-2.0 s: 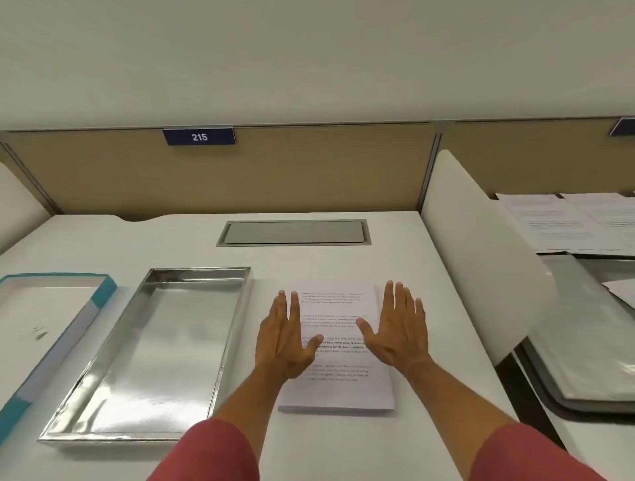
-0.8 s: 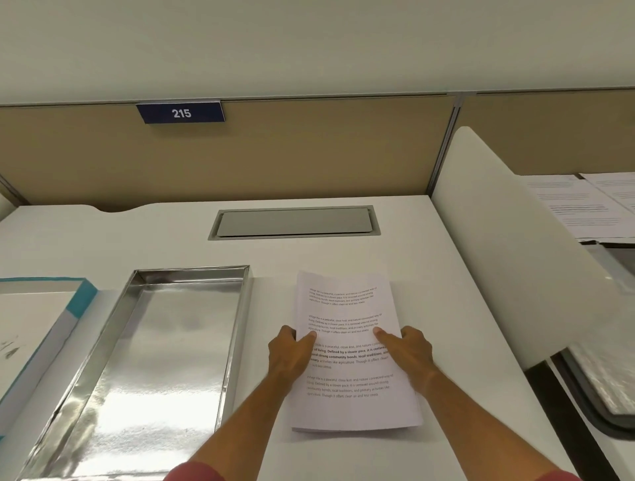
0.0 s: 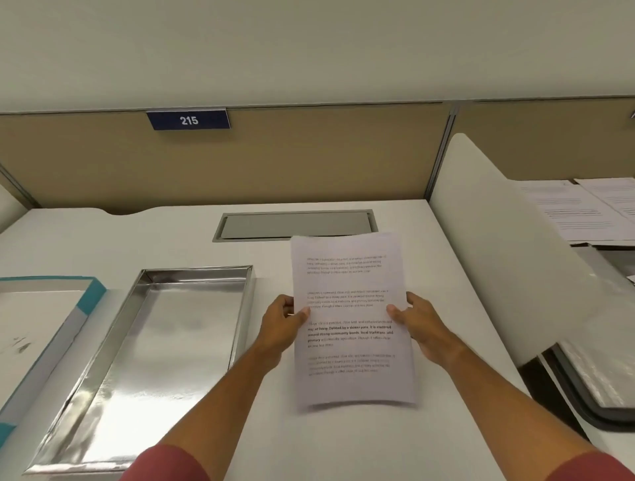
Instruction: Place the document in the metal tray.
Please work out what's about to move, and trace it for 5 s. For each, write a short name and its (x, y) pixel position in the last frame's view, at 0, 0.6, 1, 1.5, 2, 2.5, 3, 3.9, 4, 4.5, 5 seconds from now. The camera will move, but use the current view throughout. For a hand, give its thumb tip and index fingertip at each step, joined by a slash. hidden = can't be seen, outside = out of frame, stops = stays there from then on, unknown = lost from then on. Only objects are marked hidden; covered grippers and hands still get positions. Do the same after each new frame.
stack of printed white paper: (351, 317) (356, 294) (358, 296) (358, 296) (358, 296) (362, 297) (356, 297) (162, 325) (152, 334) (157, 350) (158, 355)
left hand: (307, 308)/(302, 306) (308, 285)/(305, 269) (302, 288)/(298, 279) (300, 290)/(299, 278) (299, 291)/(299, 277) (301, 298)/(301, 280) (290, 291)/(287, 281) (120, 306)/(118, 305) (114, 313)/(111, 314) (126, 328)/(119, 336) (130, 331)/(115, 340)
right hand: (388, 307)/(385, 298) (393, 287)/(391, 269) (400, 296)/(397, 273) (406, 302)/(404, 284) (407, 297)/(404, 279) (408, 304)/(404, 287) (405, 288)/(399, 274) (221, 300)/(226, 301) (210, 310)/(217, 313) (206, 333)/(217, 340) (209, 336)/(214, 337)

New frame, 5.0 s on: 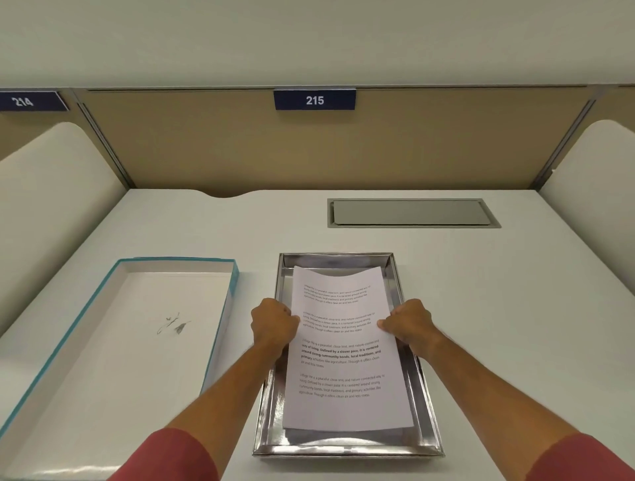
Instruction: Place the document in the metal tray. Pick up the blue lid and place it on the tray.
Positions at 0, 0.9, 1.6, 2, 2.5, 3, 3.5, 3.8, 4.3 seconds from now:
left hand: (297, 316)/(292, 325) (317, 361)/(296, 326) (317, 429)/(301, 350) (335, 406)/(296, 337) (310, 322)/(296, 310) (314, 296)/(301, 271) (319, 296)/(302, 278) (326, 300)/(302, 266) (320, 331)/(289, 285)
right hand: (381, 324)/(392, 325) (365, 348)/(381, 333) (384, 429)/(378, 349) (369, 420)/(382, 339) (365, 340)/(383, 318) (357, 290)/(370, 271) (355, 289)/(367, 277) (351, 292)/(369, 265) (334, 322)/(356, 277)

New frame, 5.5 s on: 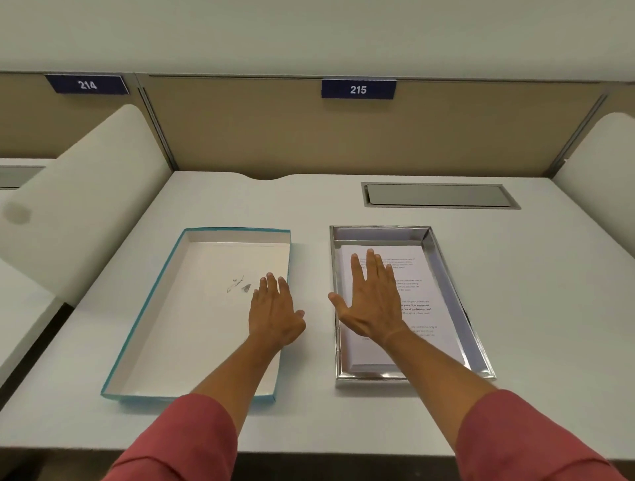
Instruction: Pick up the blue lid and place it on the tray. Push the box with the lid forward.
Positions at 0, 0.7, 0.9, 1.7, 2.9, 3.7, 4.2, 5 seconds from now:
blue and white box lid: (213, 305) (217, 286) (247, 262) (346, 206) (393, 278) (400, 270) (398, 267) (398, 279)
left hand: (301, 307)/(279, 278) (272, 255)/(279, 252) (262, 204)/(258, 195) (267, 196)/(272, 193) (340, 281)/(330, 283) (340, 270)/(331, 270) (342, 264)/(331, 263) (345, 275)/(333, 275)
right hand: (331, 291)/(356, 252) (338, 277)/(360, 243) (336, 257)/(358, 230) (414, 219)/(413, 232) (458, 267)/(466, 284) (468, 261)/(475, 277) (467, 264)/(472, 280) (463, 277)/(471, 291)

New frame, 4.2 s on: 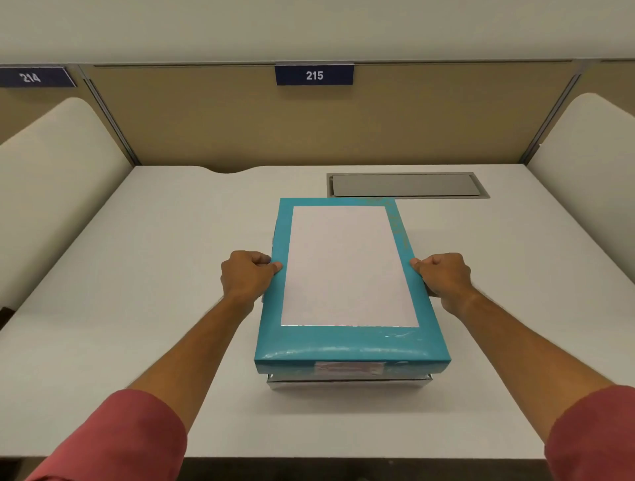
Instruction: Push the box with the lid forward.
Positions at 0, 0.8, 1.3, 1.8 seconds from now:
blue and white box lid: (345, 263) (347, 275) (344, 281) (344, 284)
left hand: (279, 262)/(270, 261) (284, 274)/(274, 273) (279, 278)/(274, 282) (280, 285)/(274, 286)
right hand: (410, 259)/(416, 276) (408, 273)/(415, 287) (402, 277)/(408, 286) (399, 283)/(409, 286)

